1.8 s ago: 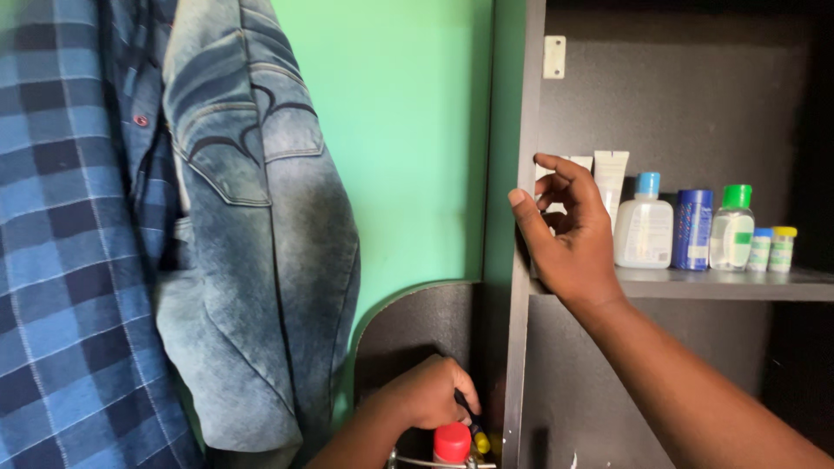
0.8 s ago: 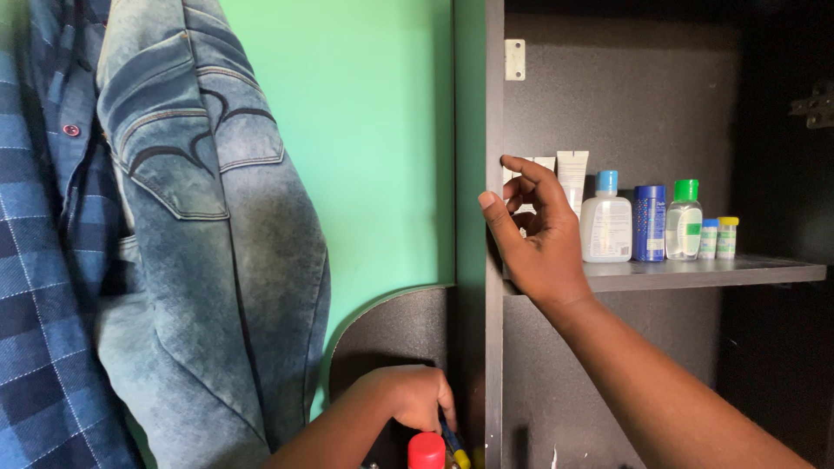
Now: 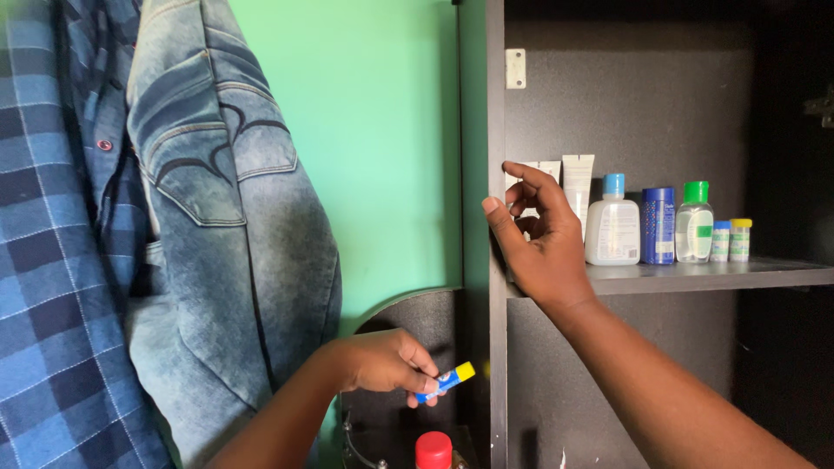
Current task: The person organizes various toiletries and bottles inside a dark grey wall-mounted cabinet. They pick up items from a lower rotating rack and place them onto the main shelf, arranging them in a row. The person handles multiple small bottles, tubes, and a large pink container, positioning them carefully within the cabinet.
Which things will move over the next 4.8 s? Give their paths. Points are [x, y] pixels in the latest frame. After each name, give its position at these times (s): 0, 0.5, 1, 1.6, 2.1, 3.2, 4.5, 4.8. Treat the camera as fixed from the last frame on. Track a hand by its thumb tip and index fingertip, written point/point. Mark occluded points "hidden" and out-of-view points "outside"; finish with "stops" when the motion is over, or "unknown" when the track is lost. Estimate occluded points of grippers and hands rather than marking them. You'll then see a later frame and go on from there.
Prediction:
blue glue stick with yellow cap: [446, 382] [470, 333] [474, 231] [527, 216] [654, 212] [770, 237] [751, 241] [748, 240]
left hand: [434, 390]/[438, 397] [461, 344]/[466, 354] [476, 247]/[480, 246] [549, 238]/[525, 239] [492, 218]/[464, 159] [492, 220]/[464, 166] stops
right hand: [487, 207]/[502, 170] [492, 211]/[506, 174] [522, 191]/[505, 181] [540, 188]/[532, 207] [672, 178]/[660, 192] [772, 208]/[777, 213] [752, 253]/[786, 203] [753, 253]/[792, 207]

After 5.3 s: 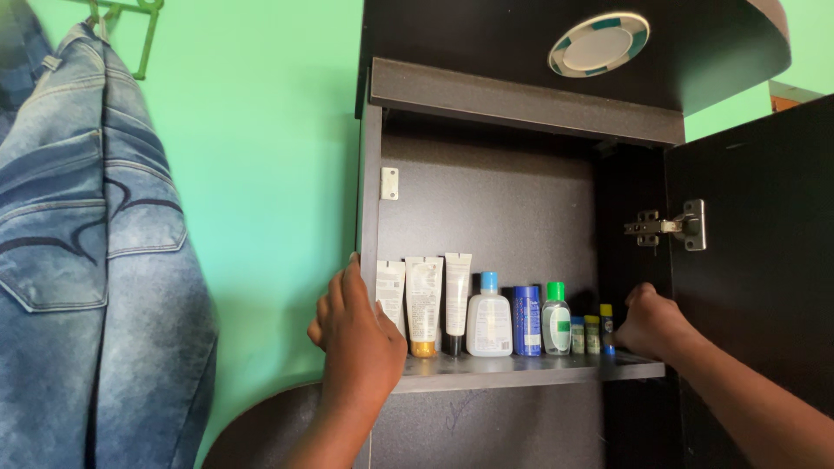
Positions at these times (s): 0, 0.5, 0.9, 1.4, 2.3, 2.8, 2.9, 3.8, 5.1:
left hand: [379, 312]/[352, 260] [379, 315]/[353, 261] [379, 313]/[353, 260] [380, 312]/[353, 260] [378, 315]/[347, 262] [379, 306]/[339, 264] [383, 318]/[337, 268] outside unknown
right hand: [607, 339]/[639, 298] [593, 352]/[642, 312] [593, 351]/[637, 314] [592, 345]/[640, 311] [404, 330]/[420, 326] [368, 307]/[367, 302] [378, 296]/[373, 302] [340, 317]/[361, 317] [337, 327]/[366, 312]

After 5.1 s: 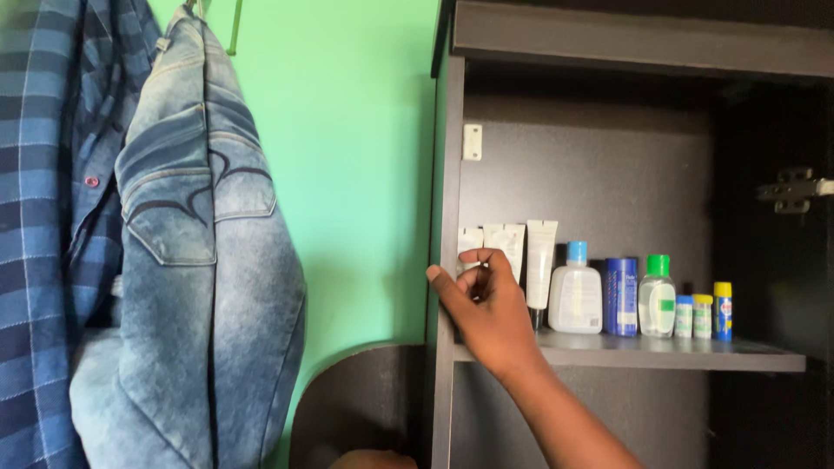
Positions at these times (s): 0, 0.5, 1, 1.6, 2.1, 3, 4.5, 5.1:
small amber vial with gold cap: hidden hidden hidden [412, 390] [437, 334] [489, 250] [474, 303] [474, 309]
right hand: [434, 274]/[461, 263] [432, 275]/[457, 263] [436, 277]/[461, 267] [437, 280]/[462, 269] [458, 276]/[463, 298] [486, 262]/[475, 274] [471, 315]/[475, 318] [481, 314]/[487, 322]

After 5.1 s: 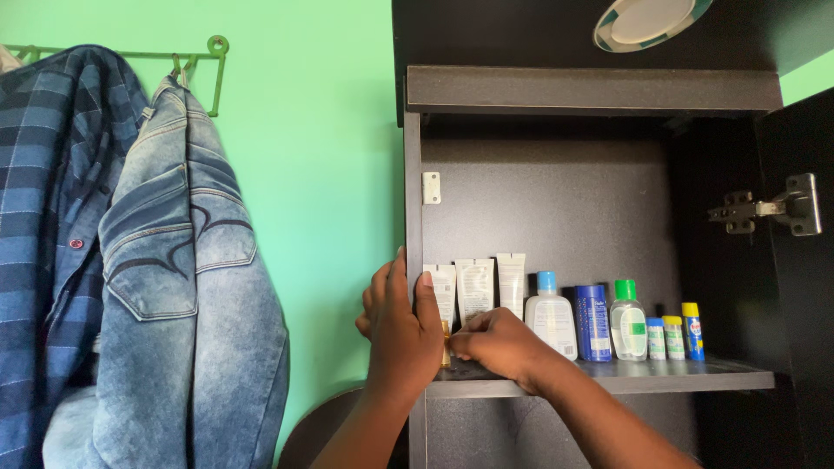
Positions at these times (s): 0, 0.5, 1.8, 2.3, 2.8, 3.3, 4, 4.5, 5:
left hand: [427, 282]/[401, 253] [427, 283]/[400, 255] [429, 285]/[403, 255] [429, 285]/[401, 254] [429, 286]/[401, 255] [429, 287]/[400, 256] [424, 358]/[402, 320] outside outside
right hand: [454, 348]/[461, 356] [444, 345]/[458, 355] [445, 347]/[452, 355] [439, 349]/[448, 354] [438, 344]/[451, 356] [441, 345]/[454, 358] [454, 325]/[459, 336] [454, 327]/[459, 342] [455, 326]/[461, 342]

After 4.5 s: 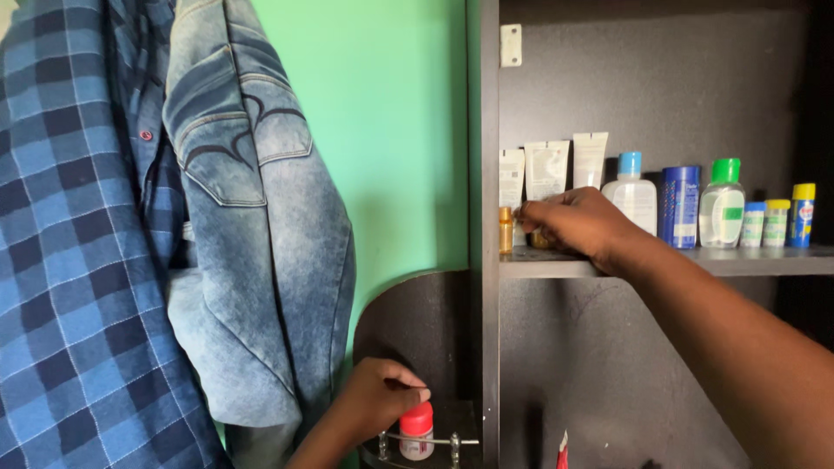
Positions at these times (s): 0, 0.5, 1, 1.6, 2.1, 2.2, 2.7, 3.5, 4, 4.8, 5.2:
small white jar with red lid: [417, 431] [421, 427] [420, 429] [418, 408] [442, 357] [458, 343] [551, 254] [539, 230] [541, 237] [532, 238] [532, 239]
left hand: [426, 394]/[421, 392] [425, 396]/[417, 403] [421, 425]/[419, 398] [413, 400]/[401, 368] [429, 349]/[418, 324] [439, 334]/[424, 310] [551, 245]/[523, 231] [515, 198]/[487, 172] [501, 203]/[472, 181] [499, 202]/[477, 185] [499, 203]/[477, 187]
right hand: [523, 211]/[526, 228] [525, 210]/[529, 228] [528, 211]/[532, 230] [529, 207]/[532, 230] [534, 208]/[530, 230] [534, 208]/[527, 227] [540, 196]/[540, 233] [529, 205]/[536, 216] [522, 220]/[540, 219] [540, 219]/[538, 210] [537, 232]/[535, 217]

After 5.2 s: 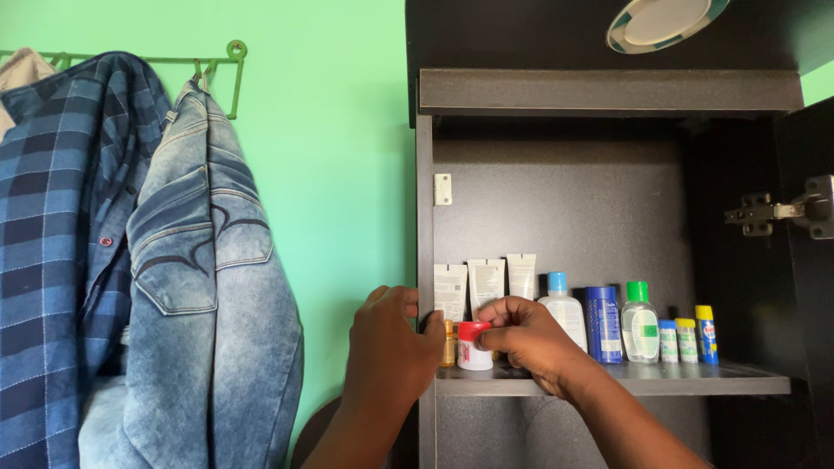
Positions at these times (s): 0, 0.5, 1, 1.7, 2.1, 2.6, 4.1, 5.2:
left hand: [437, 315]/[418, 298] [433, 315]/[412, 307] [406, 379]/[376, 373] outside outside outside outside outside
right hand: [478, 339]/[477, 323] [525, 280]/[528, 310] [518, 279]/[525, 314] [512, 283]/[531, 316] [511, 281]/[528, 313] [508, 285]/[523, 315] [509, 280]/[527, 313] [509, 286]/[529, 317]

